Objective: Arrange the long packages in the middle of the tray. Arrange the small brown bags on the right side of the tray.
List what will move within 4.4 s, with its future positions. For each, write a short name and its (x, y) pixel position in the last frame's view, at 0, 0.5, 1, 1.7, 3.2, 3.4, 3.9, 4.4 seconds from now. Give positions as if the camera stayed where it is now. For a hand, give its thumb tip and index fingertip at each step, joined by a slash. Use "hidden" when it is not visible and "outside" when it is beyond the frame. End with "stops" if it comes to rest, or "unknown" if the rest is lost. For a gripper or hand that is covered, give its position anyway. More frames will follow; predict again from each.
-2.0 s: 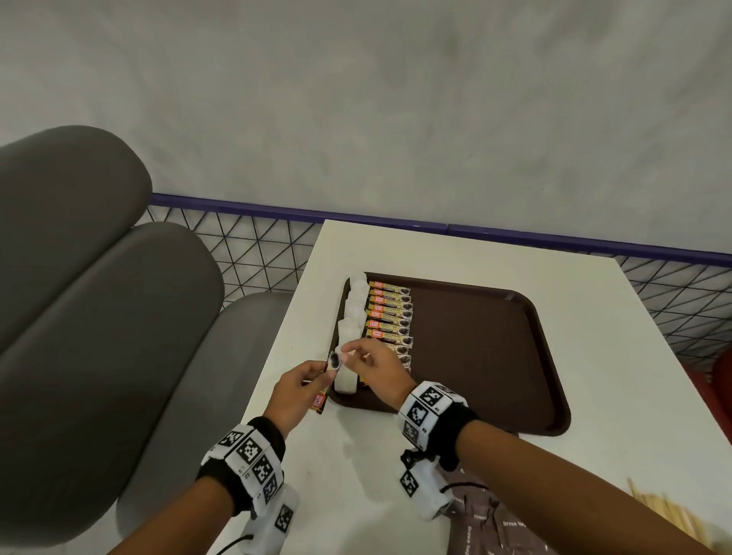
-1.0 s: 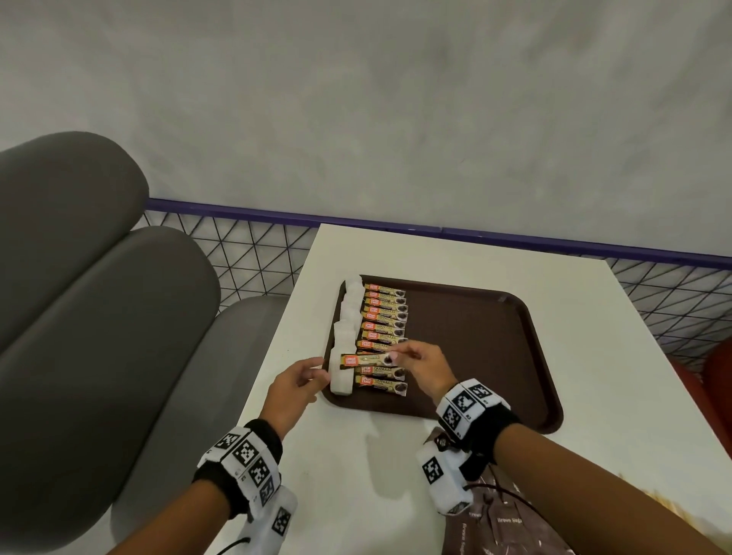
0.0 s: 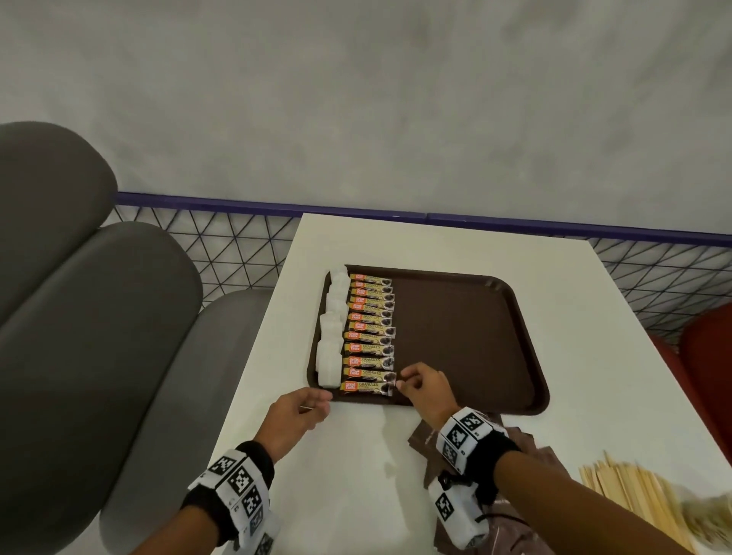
bunch of brown sugar sachets: hidden (483, 458) (473, 456) (460, 456) (466, 410) (458, 419) (426, 423) (414, 416)
left hand: (327, 405)/(332, 397) (408, 452)/(400, 417) (440, 475)/(436, 425) (443, 471)/(454, 431) (447, 370)/(432, 364) (458, 379)/(483, 393) (446, 411)/(437, 377) (437, 408)/(424, 377)
right hand: (395, 382)/(401, 378) (535, 446)/(543, 438) (499, 431)/(514, 428) (456, 436)/(469, 427) (478, 417)/(482, 394) (455, 413)/(460, 384) (430, 394)/(432, 379) (438, 383)/(441, 369)

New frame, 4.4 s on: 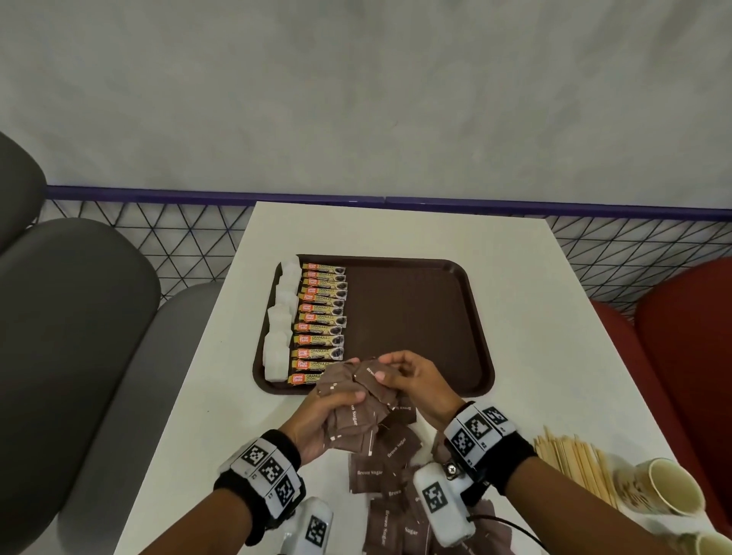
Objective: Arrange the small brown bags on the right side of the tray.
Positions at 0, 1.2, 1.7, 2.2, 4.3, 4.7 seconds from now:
bunch of brown sugar sachets: (353, 406) (284, 367) (265, 355) (248, 343) hidden hidden
brown sugar sachet: (375, 381) (382, 289) (366, 263) (361, 266) (358, 258) (358, 258)
brown sugar sachet: hidden (314, 336) (294, 322) (276, 309) (356, 268) (358, 268)
left hand: (369, 398)/(364, 367) (296, 354)/(296, 338) unknown
right hand: (376, 373)/(379, 358) (392, 294)/(388, 277) (374, 267)/(377, 260) (371, 266)/(380, 259) (371, 271)/(371, 276) (368, 268)/(374, 272)

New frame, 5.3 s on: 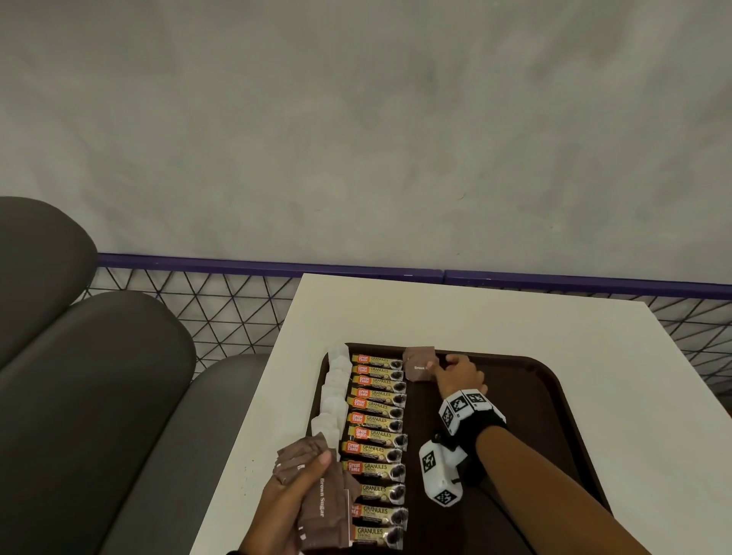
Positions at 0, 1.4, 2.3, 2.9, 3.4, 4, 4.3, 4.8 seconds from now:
bunch of brown sugar sachets: (316, 489) (327, 477) (312, 478) (326, 466) (330, 468) (317, 468) (317, 469) (328, 462)
brown sugar sachet: hidden (406, 378) (419, 377) (423, 373) (423, 373) (423, 373) (423, 373) hidden
brown sugar sachet: hidden hidden (321, 468) (344, 452) (390, 404) (424, 383) stops
left hand: (331, 457)/(329, 447) (345, 481)/(348, 454) (327, 475)/(333, 453) (349, 461)/(342, 429) (348, 470)/(345, 438) (326, 467)/(331, 442) (325, 472)/(332, 445) (343, 466)/(333, 425)
right hand: (430, 361)/(444, 362) (415, 387)/(416, 381) (434, 377)/(442, 365) (356, 448)/(368, 437) (397, 414)/(399, 406) (437, 388)/(438, 384) (431, 387)/(439, 386) (398, 387)/(407, 383)

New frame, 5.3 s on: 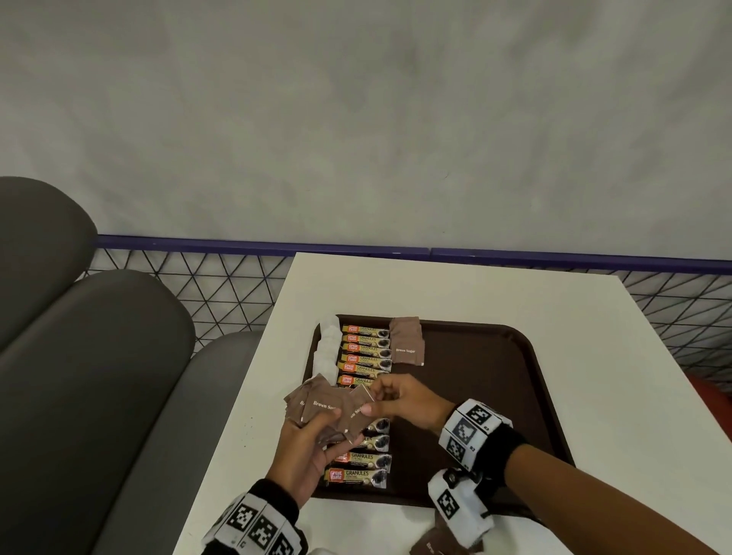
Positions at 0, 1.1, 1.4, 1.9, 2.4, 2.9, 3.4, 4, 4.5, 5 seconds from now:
bunch of brown sugar sachets: (326, 410) (310, 411) (316, 410) (317, 411) (308, 414) (310, 414) (314, 409) stops
brown sugar sachet: (359, 411) (407, 357) (407, 355) (407, 357) hidden hidden hidden hidden hidden hidden
brown sugar sachet: (324, 406) (319, 403) (324, 402) (335, 393) (408, 362) (408, 364) (408, 363) (410, 364) hidden hidden
brown sugar sachet: hidden hidden hidden hidden hidden (324, 422) (334, 413) (338, 408) (408, 370) (408, 372)
left hand: (340, 414)/(339, 390) (322, 411)/(330, 394) (328, 411)/(331, 389) (334, 409)/(332, 384) (320, 410)/(321, 394) (315, 414)/(324, 396) (324, 409)/(324, 386) stops
right hand: (363, 410)/(371, 402) (414, 360)/(424, 358) (410, 350)/(425, 340) (343, 400)/(353, 389) (414, 368)/(419, 361) (416, 367)/(423, 363) (413, 361)/(429, 351) (349, 411)/(356, 403) (416, 374)/(420, 373) (416, 372)/(427, 373)

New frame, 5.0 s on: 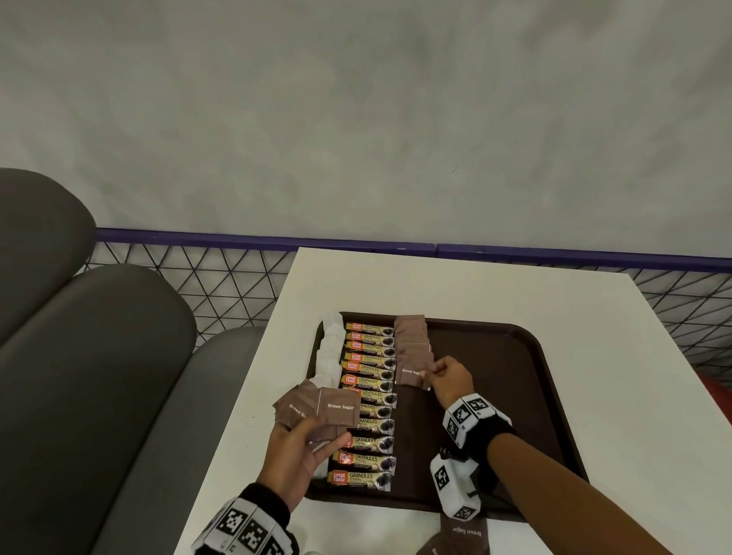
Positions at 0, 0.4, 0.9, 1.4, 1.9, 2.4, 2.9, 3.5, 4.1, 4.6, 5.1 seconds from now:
bunch of brown sugar sachets: (317, 411) (320, 410) (314, 414) (310, 420) (313, 418) (320, 416) (314, 419) (308, 422) (314, 422) (321, 424) (312, 428)
brown sugar sachet: (340, 407) (346, 407) (352, 406) (414, 378) (413, 378) (413, 379) (414, 381) hidden hidden hidden hidden
brown sugar sachet: hidden hidden hidden hidden (319, 419) (338, 419) (347, 421) (412, 391) (412, 386) (416, 391) hidden
brown sugar sachet: hidden hidden hidden hidden hidden hidden hidden hidden (311, 412) (333, 411) (412, 388)
left hand: (327, 415)/(327, 390) (330, 412)/(324, 387) (333, 409)/(333, 392) (318, 419)/(328, 402) (325, 419)/(328, 398) (328, 417)/(332, 394) (333, 419)/(332, 398) (316, 412)/(322, 397) (322, 419)/(329, 403) (340, 419)/(330, 397) (326, 428)/(324, 407)
right hand: (421, 372)/(432, 373) (414, 362)/(429, 360) (354, 409)/(363, 402) (420, 381)/(421, 378) (416, 383)/(426, 378) (409, 375)/(418, 362) (355, 422)/(364, 415) (420, 390)/(424, 385) (420, 382)/(427, 378) (358, 403)/(363, 400) (425, 389)/(425, 387)

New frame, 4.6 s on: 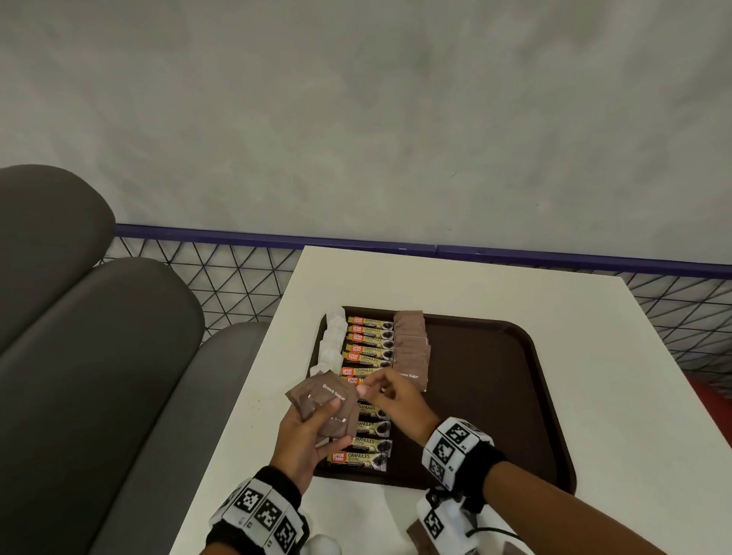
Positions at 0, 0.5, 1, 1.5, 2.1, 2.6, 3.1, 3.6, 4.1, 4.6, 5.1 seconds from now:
bunch of brown sugar sachets: (323, 404) (314, 408) (319, 406) (326, 397) (330, 412) (328, 412) (330, 408) (339, 405) (329, 406) (345, 407) (360, 406)
brown sugar sachet: (334, 392) (409, 376) (413, 388) (410, 386) hidden hidden hidden hidden hidden hidden hidden
brown sugar sachet: hidden (331, 418) (332, 406) (346, 396) (390, 386) (412, 398) (410, 393) hidden hidden hidden hidden
brown sugar sachet: hidden hidden hidden hidden hidden (335, 420) (344, 410) (359, 406) (408, 401) (408, 401) hidden
left hand: (340, 400)/(332, 380) (328, 408)/(326, 390) (329, 405)/(330, 385) (344, 406)/(339, 383) (344, 413)/(348, 400) (338, 416)/(341, 396) (345, 408)/(346, 392) (357, 410)/(357, 389) (335, 402)/(340, 396) (343, 409)/(350, 398) (357, 410)/(360, 400)
right hand: (358, 387)/(363, 385) (421, 378)/(421, 376) (425, 384)/(428, 385) (422, 371)/(432, 363) (397, 385)/(398, 383) (421, 394)/(422, 391) (420, 387)/(425, 386) (379, 397)/(383, 392) (416, 402)/(425, 400) (418, 397)/(427, 396) (381, 397)/(383, 388)

